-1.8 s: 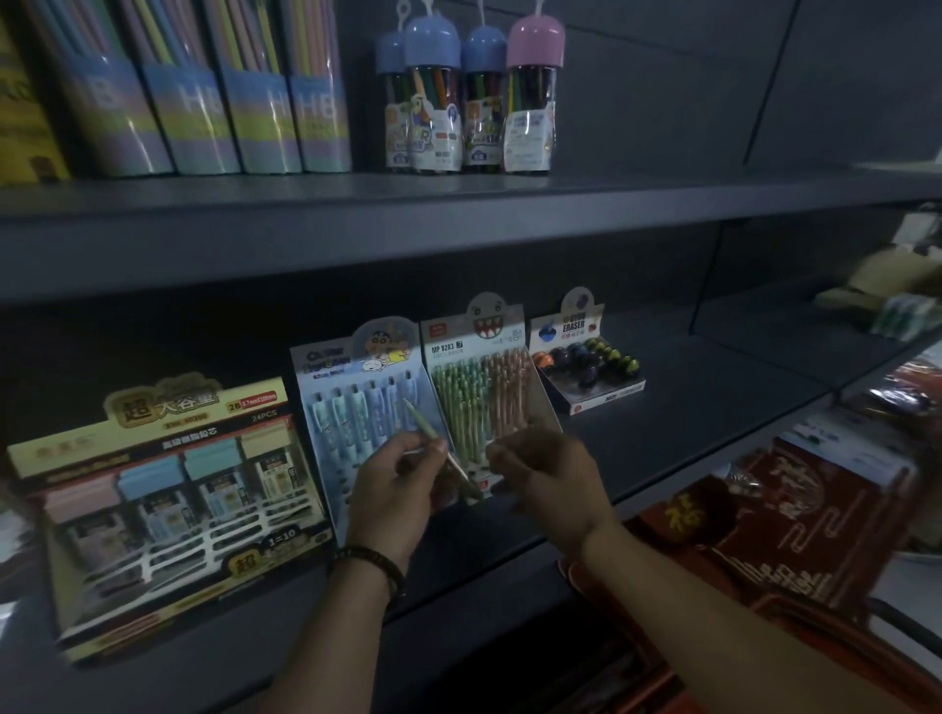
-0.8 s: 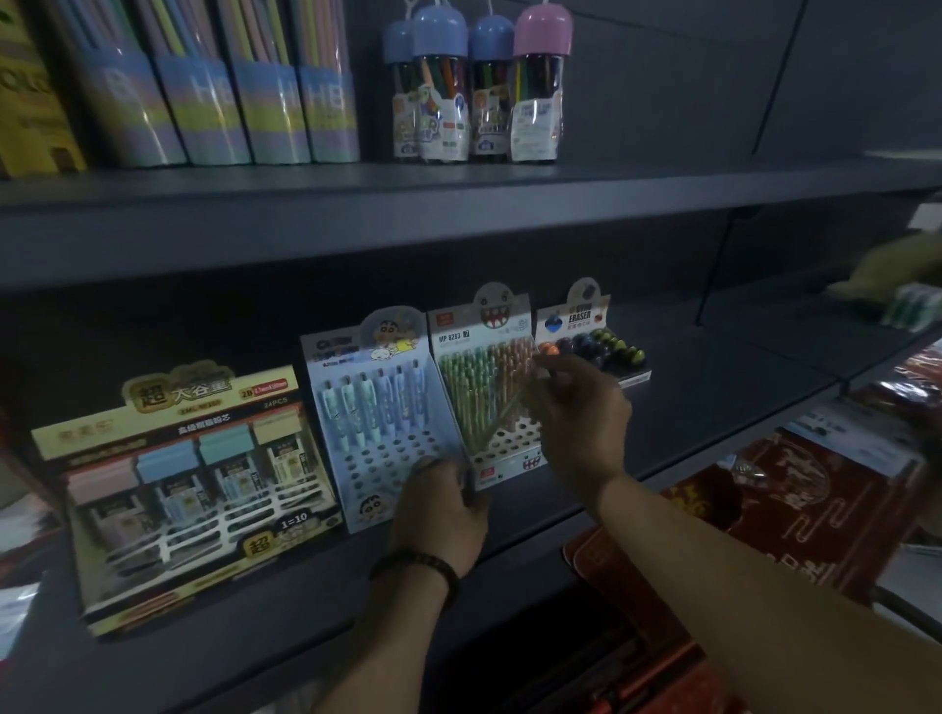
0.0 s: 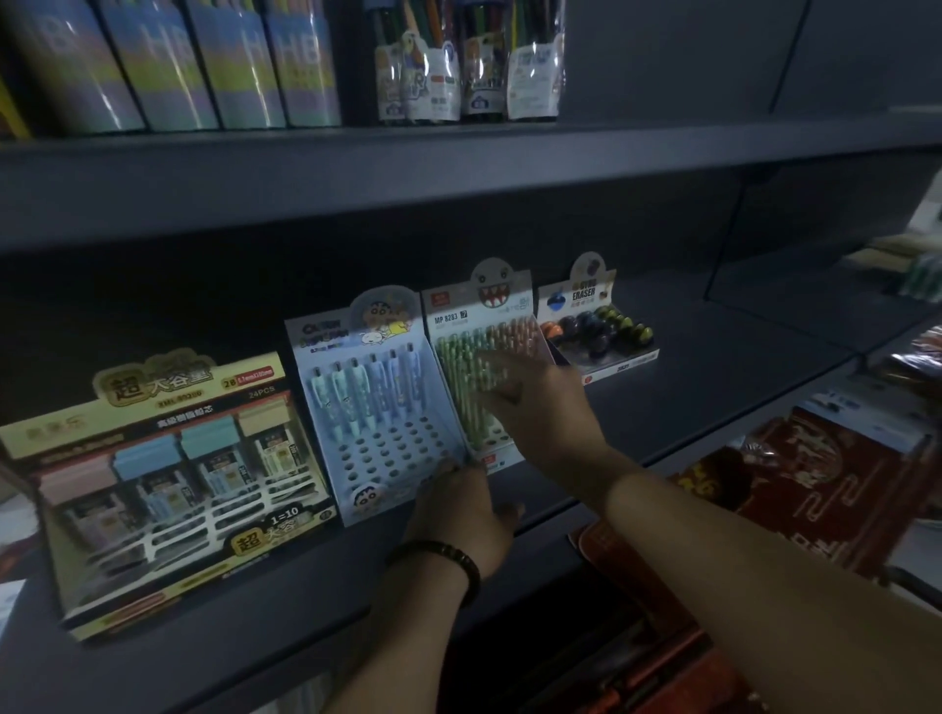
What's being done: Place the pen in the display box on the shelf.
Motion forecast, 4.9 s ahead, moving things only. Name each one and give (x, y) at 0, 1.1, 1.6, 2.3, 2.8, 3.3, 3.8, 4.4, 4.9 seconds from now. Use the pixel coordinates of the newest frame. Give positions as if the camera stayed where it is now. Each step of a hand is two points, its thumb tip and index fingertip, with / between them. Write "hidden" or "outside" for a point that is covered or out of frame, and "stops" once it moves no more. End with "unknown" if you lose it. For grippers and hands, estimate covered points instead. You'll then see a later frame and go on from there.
pink pen: hidden hidden hidden hidden (772, 686) (767, 559) (707, 473) (553, 361) (533, 361)
pale teal pen: hidden hidden hidden hidden (751, 685) (719, 563) (618, 508) (523, 431) (508, 424)
light green pen: hidden hidden hidden hidden (738, 677) (701, 562) (597, 509) (506, 432) (486, 433)
right hand: (496, 390)/(480, 360) outside outside outside (848, 644)/(869, 687) (761, 545)/(750, 533) (738, 457)/(736, 446) (585, 324)/(575, 345) (554, 333)/(551, 351)

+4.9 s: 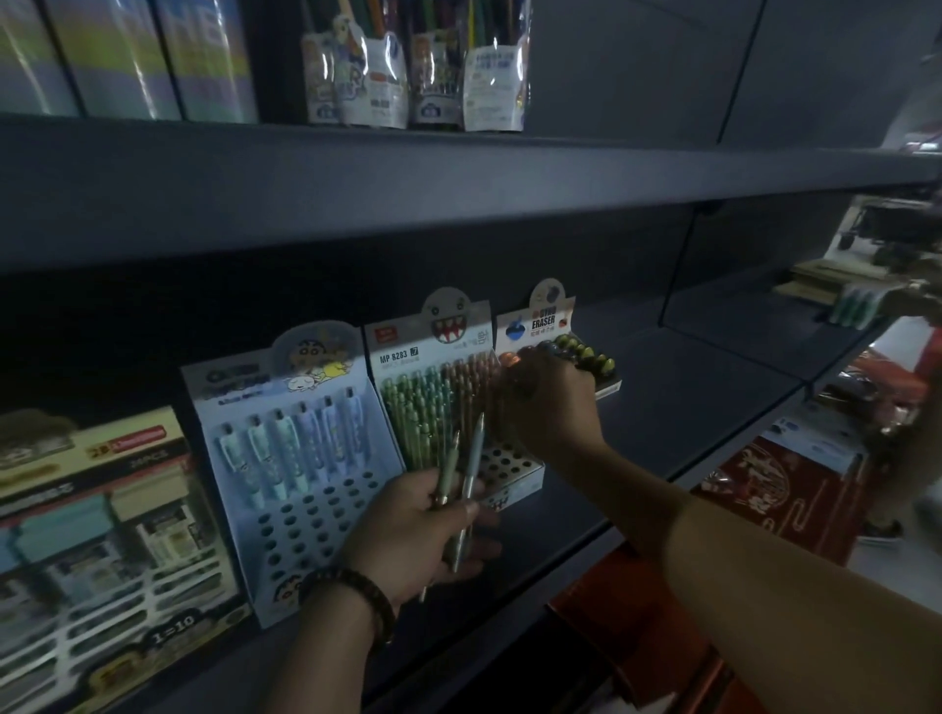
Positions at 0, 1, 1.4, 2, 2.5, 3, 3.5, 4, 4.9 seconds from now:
pale teal pen: (468, 489) (473, 489) (498, 509) (498, 420) (461, 425) (461, 419) (459, 433) hidden hidden
light green pen: (442, 501) (456, 550) (411, 535) (384, 501) (378, 472) (391, 458) (403, 464) (433, 467) (473, 443)
left hand: (468, 502)/(482, 491) (482, 505)/(502, 504) (433, 497)/(454, 494) (408, 479)/(422, 520) (379, 469)/(388, 464) (391, 456)/(394, 443) (406, 439)/(402, 431) (416, 463)/(427, 450) (477, 562)/(450, 510)
right hand: (518, 373)/(515, 394) (500, 547)/(503, 575) (559, 511)/(555, 513) (532, 379)/(530, 371) (479, 385)/(466, 371) (477, 380)/(466, 368) (478, 400)/(462, 389) (494, 485)/(495, 500) (512, 389)/(494, 385)

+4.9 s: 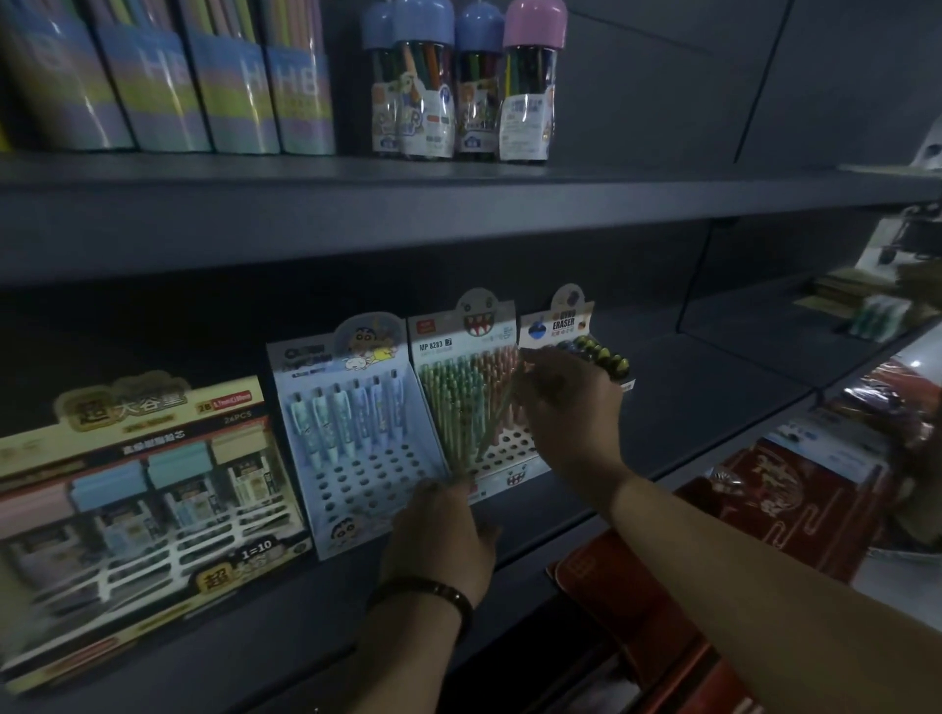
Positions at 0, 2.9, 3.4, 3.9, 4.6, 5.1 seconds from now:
pink pen: hidden hidden hidden outside (761, 631) (718, 552)
pink pen: hidden hidden hidden outside (725, 641) (635, 554)
pink pen: hidden hidden hidden outside (715, 637) (626, 552)
pink pen: hidden hidden hidden outside (696, 635) (613, 560)
left hand: (498, 512)/(476, 473) outside unknown
right hand: (531, 372)/(516, 368) outside outside outside (783, 640)/(755, 614) (720, 567)/(723, 577)

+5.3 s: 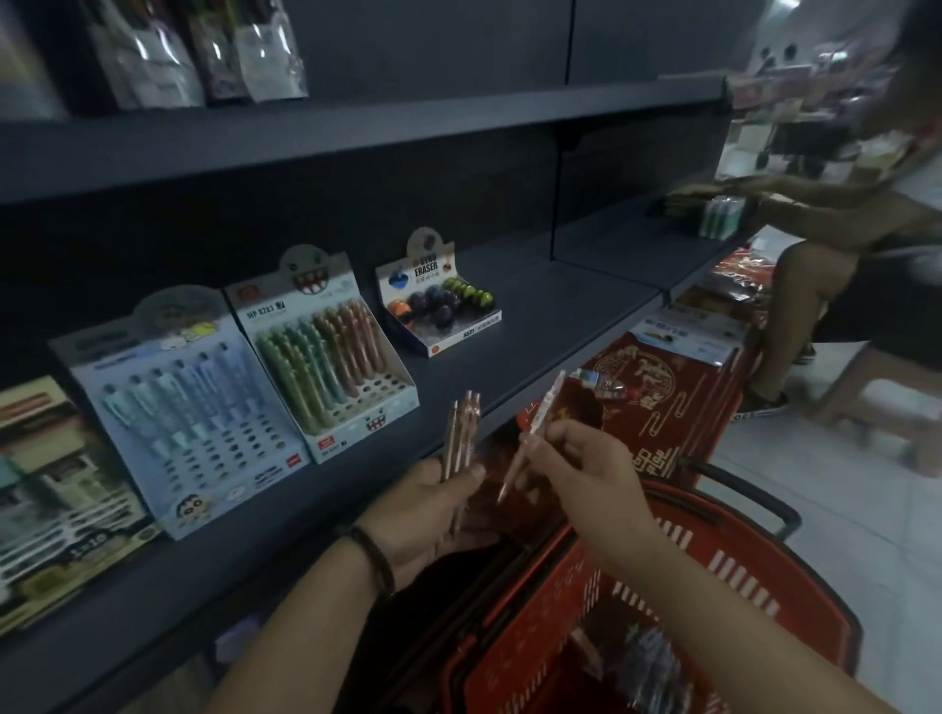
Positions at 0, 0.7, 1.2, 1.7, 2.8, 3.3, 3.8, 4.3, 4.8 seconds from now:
pink pen: (531, 436) (398, 369) (380, 328) (365, 339) hidden hidden hidden hidden hidden
pink pen: (467, 459) (352, 402) (308, 393) (305, 392) (352, 360) (363, 338) (360, 341) hidden hidden
pink pen: (459, 459) (345, 406) (294, 398) (285, 396) (271, 409) (291, 385) (299, 371) (320, 374) (364, 359)
pink pen: (447, 468) (336, 415) (284, 409) (274, 410) (258, 416) (262, 411) (265, 409) (276, 415) (252, 428)
left hand: (484, 468)/(506, 469) (370, 423)/(387, 425) (314, 405)/(334, 396) (310, 398)/(326, 383) (289, 405)/(299, 415) (293, 397)/(315, 385) (307, 406)/(316, 366) (325, 415)/(328, 372) (241, 384)/(300, 404)
right hand: (526, 436)/(520, 459) (415, 319)/(410, 317) (387, 296)/(380, 289) (379, 322)/(366, 309) (368, 307)/(368, 294) (377, 309)/(366, 291) (364, 318)/(354, 308) (318, 325)/(318, 308) (379, 310)/(382, 300)

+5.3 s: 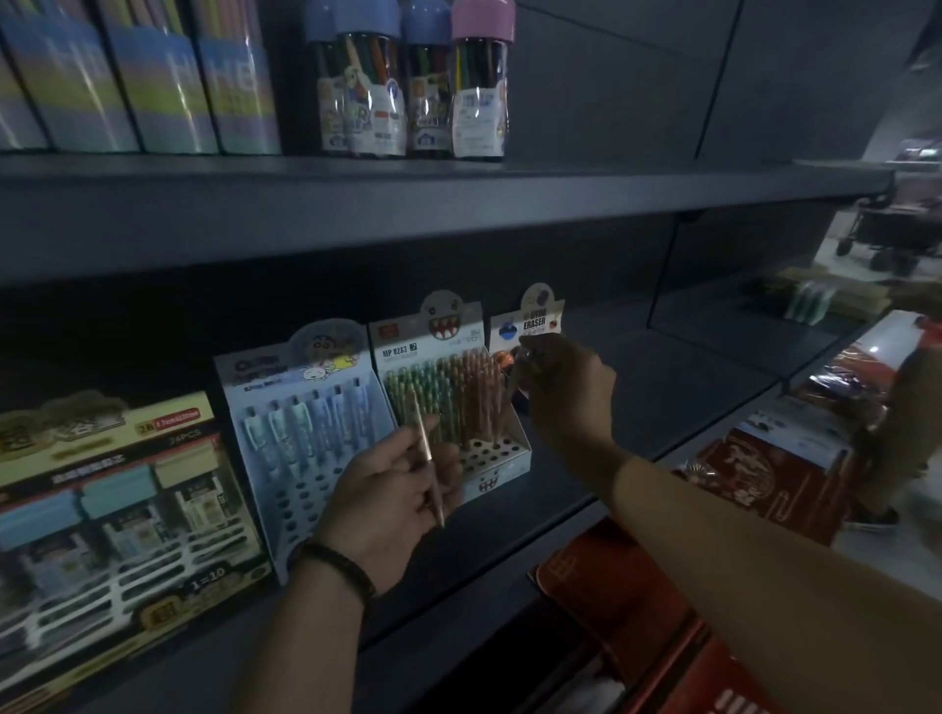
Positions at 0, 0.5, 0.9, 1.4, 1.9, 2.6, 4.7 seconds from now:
pink pen: (511, 397) (492, 406) (499, 400) hidden hidden hidden hidden
pink pen: (427, 456) (434, 425) (441, 431) (484, 440) (492, 394) (499, 400) hidden
left hand: (434, 473)/(441, 422) (442, 441)/(444, 404) (447, 458)/(439, 423) (482, 472)/(486, 446) (532, 522)/(498, 469) (552, 512)/(529, 477) outside
right hand: (527, 358)/(523, 345) (512, 380)/(497, 364) (516, 364)/(503, 371) (500, 402)/(497, 381) (508, 365)/(494, 342) (512, 378)/(499, 353) outside

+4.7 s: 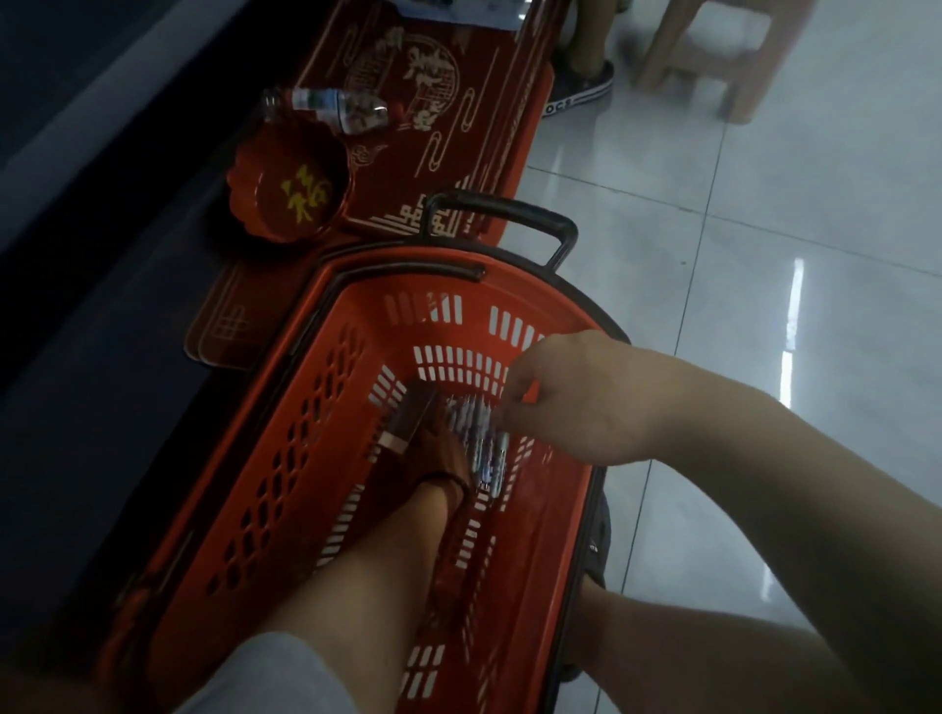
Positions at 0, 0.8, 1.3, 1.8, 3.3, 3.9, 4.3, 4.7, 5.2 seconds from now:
pair of light blue pens: hidden (417, 412) (398, 441) hidden outside hidden hidden hidden hidden
left hand: (436, 418)/(425, 398) (433, 423)/(451, 418) (403, 466)/(388, 462) (455, 471)/(429, 466) outside unknown
right hand: (488, 400)/(514, 421) (457, 339)/(501, 370) (413, 336)/(460, 378) (470, 365)/(504, 384) outside unknown

